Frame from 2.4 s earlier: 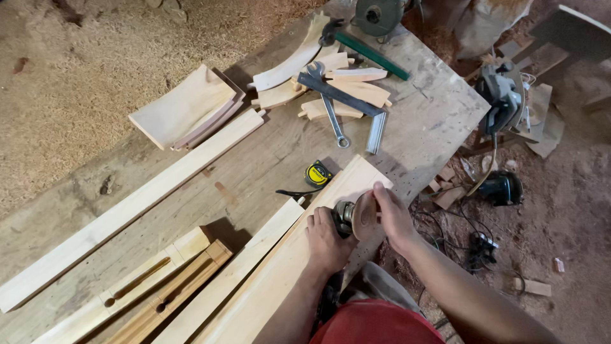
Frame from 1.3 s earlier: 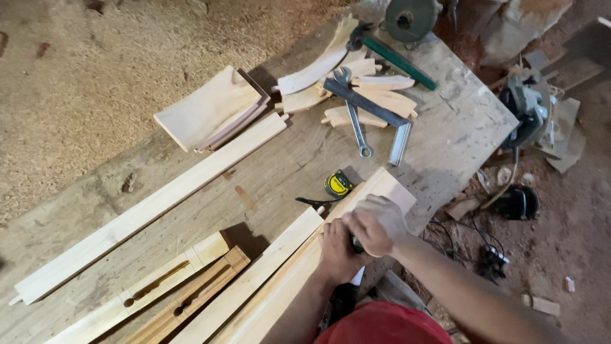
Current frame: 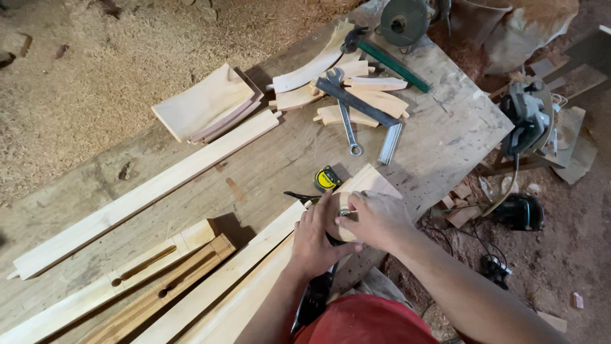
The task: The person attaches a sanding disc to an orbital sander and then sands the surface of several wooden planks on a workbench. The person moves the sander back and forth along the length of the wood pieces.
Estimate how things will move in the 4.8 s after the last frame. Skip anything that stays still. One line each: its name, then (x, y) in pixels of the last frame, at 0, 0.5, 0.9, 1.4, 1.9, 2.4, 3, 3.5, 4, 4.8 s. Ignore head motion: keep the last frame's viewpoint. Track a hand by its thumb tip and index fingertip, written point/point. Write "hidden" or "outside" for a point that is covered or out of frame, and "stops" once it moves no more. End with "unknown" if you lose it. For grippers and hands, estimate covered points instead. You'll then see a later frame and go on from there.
stack of red and tan sanding discs: (344, 216) (346, 222) (350, 218) (350, 217) (351, 217) (356, 229) (374, 285) (389, 298) (369, 305) (369, 298)
small metal lock nut: (344, 212) (346, 223) (351, 218) (351, 217) (379, 183) (368, 210) stops
left hand: (359, 251)/(325, 190) (359, 248)/(332, 191) (361, 246)/(334, 194) (362, 246)/(334, 191) (360, 249)/(334, 194) (365, 255)/(338, 205) (347, 280)/(367, 226) (373, 338)/(384, 256) (333, 299)/(371, 252) (334, 279)/(377, 252)
right hand: (341, 223)/(355, 211) (353, 224)/(337, 214) (354, 224)/(348, 209) (353, 224)/(344, 210) (366, 191)/(366, 186) (379, 195)/(375, 193) (387, 272)/(377, 255) (408, 298)/(410, 277) (405, 303)/(409, 294) (398, 267)/(391, 243)

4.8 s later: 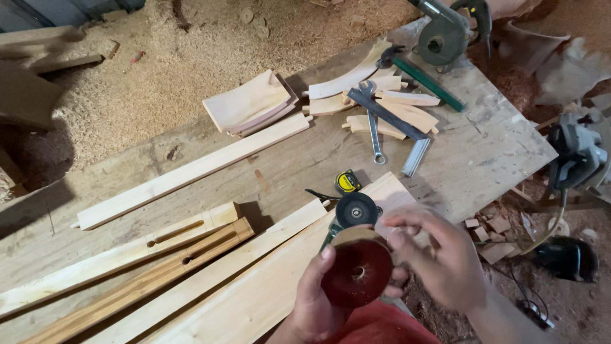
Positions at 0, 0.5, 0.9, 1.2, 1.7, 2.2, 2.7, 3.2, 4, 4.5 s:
stack of red and tan sanding discs: (357, 269) (368, 269) (374, 276) (373, 276) (370, 273) (369, 271) (368, 271) (375, 249) (355, 246) (349, 218)
left hand: (325, 244)/(372, 233) (317, 239)/(375, 228) (342, 279)/(377, 243) (338, 275)/(373, 244) (336, 273)/(372, 241) (337, 272)/(372, 242) (334, 272)/(375, 237) (349, 253)/(358, 229) (337, 252)/(331, 233) (334, 227)/(326, 212)
right hand: (388, 244)/(385, 224) (363, 308)/(372, 261) (370, 325)/(378, 264) (373, 324)/(378, 260) (373, 321)/(374, 258) (370, 318)/(369, 257) (368, 311)/(369, 256) (375, 285)/(372, 230) (377, 246)/(375, 249) (367, 214)/(370, 212)

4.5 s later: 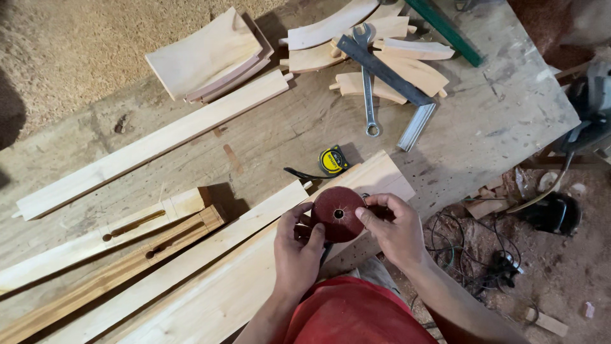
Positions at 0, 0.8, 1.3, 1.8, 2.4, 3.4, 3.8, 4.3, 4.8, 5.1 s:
green angle grinder sander: (323, 250) (323, 250) (291, 290) (293, 288) (295, 293) (300, 302) (300, 302) (299, 303) (301, 303) (307, 285)
small metal lock nut: (366, 197) (366, 197) (366, 197) (372, 195) (347, 216) stops
left hand: (321, 227)/(312, 208) (320, 225)/(312, 207) (336, 236)/(329, 191) (339, 238)/(334, 195) (342, 239)/(337, 195) (346, 240)/(340, 196) (344, 241)/(339, 196) (345, 241)/(340, 195) (349, 246)/(331, 190) (351, 252)/(329, 201)
right hand: (360, 211)/(365, 205) (358, 211)/(363, 204) (356, 212)/(361, 206) (367, 204)/(371, 189) (359, 213)/(358, 208) (350, 225)/(348, 213) (345, 225)/(358, 219) (348, 226)/(347, 217) (347, 217)/(355, 208) (345, 192)/(344, 182)

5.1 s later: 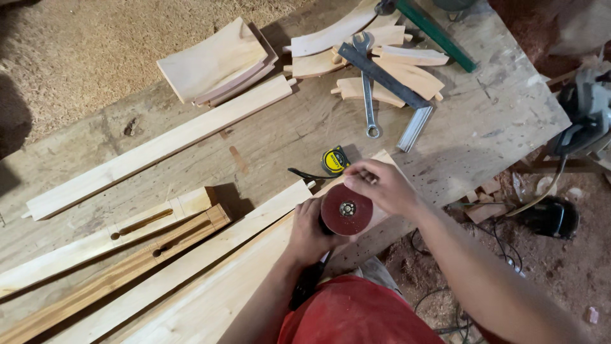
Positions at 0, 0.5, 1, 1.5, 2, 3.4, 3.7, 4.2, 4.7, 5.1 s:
green angle grinder sander: (313, 270) (312, 266) (309, 266) (311, 264) (309, 267) (316, 253) stops
left hand: (354, 242)/(331, 194) (347, 239)/(330, 196) (345, 237)/(327, 199) (347, 233)/(328, 197) (347, 233)/(326, 199) (338, 234)/(326, 199) (340, 238)/(326, 199) (342, 240)/(327, 198) stops
right hand: (348, 184)/(346, 175) (356, 185)/(356, 185) (350, 181)/(349, 174) (362, 261)/(363, 265) (343, 180)/(345, 177) (336, 237)/(345, 186) (342, 241)/(338, 191) (351, 242)/(332, 202) (350, 241)/(334, 208) (350, 241)/(334, 213)

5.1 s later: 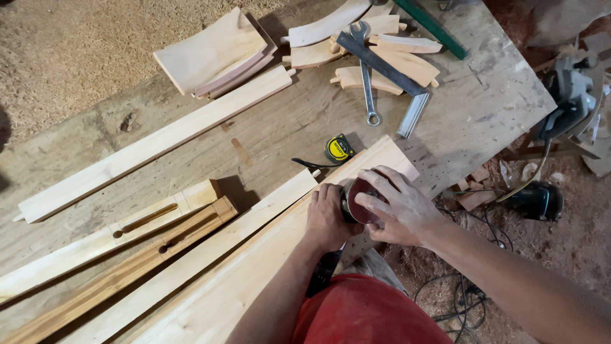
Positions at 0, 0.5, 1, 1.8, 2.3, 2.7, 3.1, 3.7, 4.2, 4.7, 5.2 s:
green angle grinder sander: (335, 247) (335, 247) (334, 247) (333, 254) (333, 254) (333, 254) (332, 258) stops
left hand: (362, 229)/(341, 189) (363, 231)/(341, 188) (359, 229)/(341, 190) (358, 225)/(343, 190) (353, 223)/(343, 188) (352, 220)/(343, 190) (365, 230)/(345, 190) stops
right hand: (373, 226)/(357, 198) (372, 226)/(361, 194) (370, 226)/(358, 192) (357, 218)/(376, 172) (357, 221)/(361, 169) (353, 218)/(367, 170) (376, 188)/(380, 169) (385, 200)/(380, 204) (362, 177)/(360, 175) (387, 192)/(384, 193) (386, 202)/(380, 208)

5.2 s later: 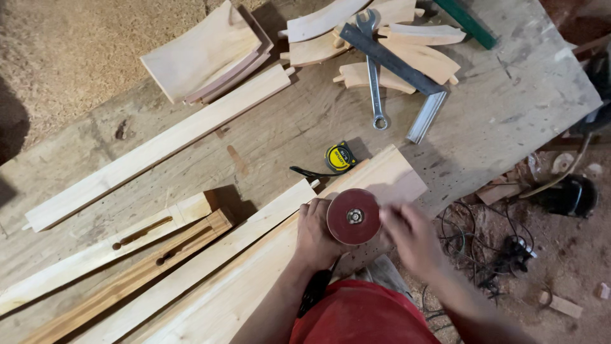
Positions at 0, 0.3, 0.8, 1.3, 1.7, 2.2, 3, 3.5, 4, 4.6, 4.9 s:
right hand: (384, 217)/(378, 221) (387, 221)/(384, 226) (364, 195)/(364, 194) (385, 209)/(380, 209) (366, 194)/(363, 194) (382, 221)/(377, 228) (360, 195)/(361, 193) (378, 215)/(376, 218) (342, 192)/(344, 188) (354, 194)/(356, 190) (353, 194)/(356, 191)

